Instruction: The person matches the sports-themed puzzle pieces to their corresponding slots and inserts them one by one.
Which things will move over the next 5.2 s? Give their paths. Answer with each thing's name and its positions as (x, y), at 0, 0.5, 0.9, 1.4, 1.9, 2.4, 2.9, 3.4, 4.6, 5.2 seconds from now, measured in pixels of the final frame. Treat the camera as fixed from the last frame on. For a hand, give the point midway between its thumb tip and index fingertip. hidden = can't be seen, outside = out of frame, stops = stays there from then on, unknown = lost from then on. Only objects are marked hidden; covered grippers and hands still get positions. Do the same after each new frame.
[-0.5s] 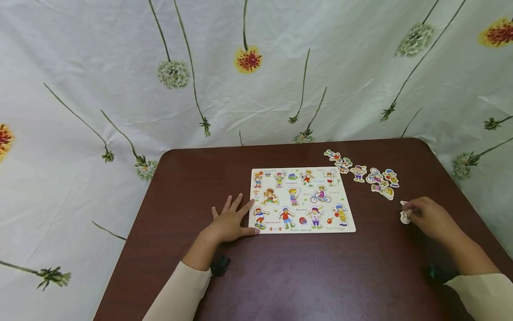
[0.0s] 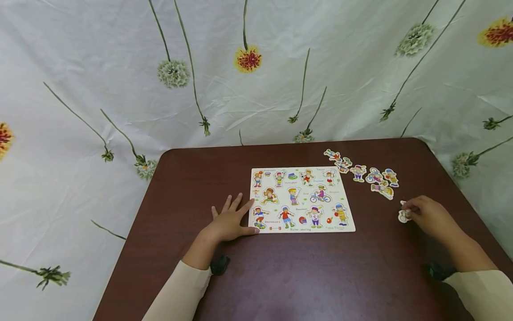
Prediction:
puzzle piece of athlete in red with raised arms: (406, 211) (394, 204) (384, 197) (367, 191) (354, 184) (339, 176) (331, 177) stops
right hand: (394, 212) (386, 207) (374, 202) (356, 192) (344, 184) (329, 178) (322, 177) (318, 176) (320, 175) (334, 166)

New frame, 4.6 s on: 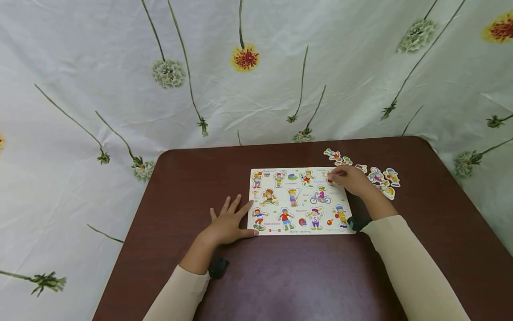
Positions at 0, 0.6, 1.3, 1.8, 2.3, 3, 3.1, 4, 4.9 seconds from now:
golfer puzzle piece: (386, 190) (386, 190) (386, 190) (386, 190) (381, 189) (381, 187) (380, 187) (354, 185) (315, 192)
right hand: (320, 175) (334, 166) (361, 172) (373, 181) (372, 188) (372, 186) (370, 185) (344, 186) (304, 193)

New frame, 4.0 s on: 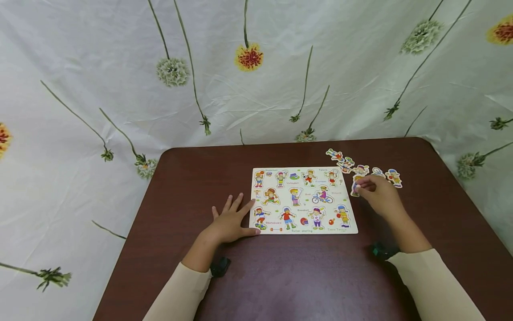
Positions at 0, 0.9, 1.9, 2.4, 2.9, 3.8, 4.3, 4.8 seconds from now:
golfer puzzle piece: (357, 185) (317, 192) (296, 194) stops
right hand: (346, 186) (306, 193) (283, 197) (284, 197) (284, 195) (309, 177) (331, 168) (348, 166)

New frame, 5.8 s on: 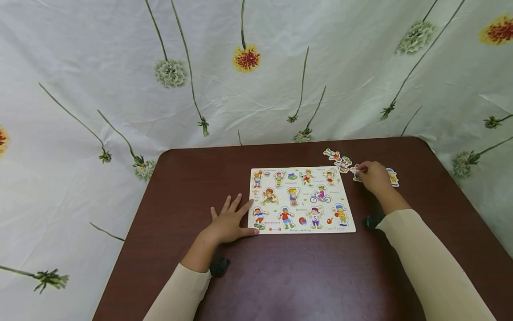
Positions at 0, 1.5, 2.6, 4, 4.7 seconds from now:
baseball player puzzle piece: (358, 173) (329, 203) (315, 218) stops
right hand: (347, 171) (318, 204) (303, 217) (321, 200) (347, 183)

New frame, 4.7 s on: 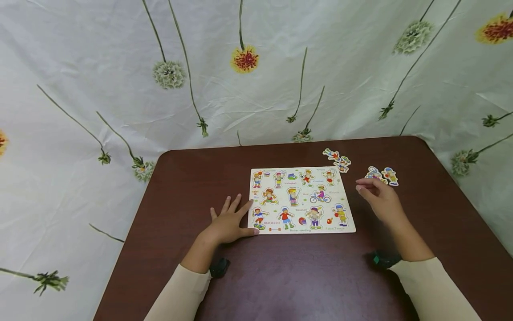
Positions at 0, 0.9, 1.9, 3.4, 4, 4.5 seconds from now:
cyclist puzzle piece: (374, 174) (375, 176) (371, 179) (322, 195) stops
right hand: (346, 183) (367, 175) (363, 178) (315, 192) (309, 196) (309, 196)

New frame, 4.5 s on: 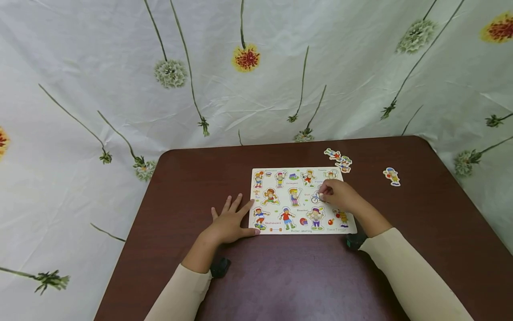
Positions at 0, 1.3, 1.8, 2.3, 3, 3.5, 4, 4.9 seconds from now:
table tennis player puzzle piece with blue cap: (392, 177) (392, 177) (392, 177) (392, 177) (392, 177) (390, 177) (391, 178) (383, 183)
right hand: (310, 196) (325, 179) (343, 171) (365, 169) (383, 172) (381, 175) (382, 176) (373, 183)

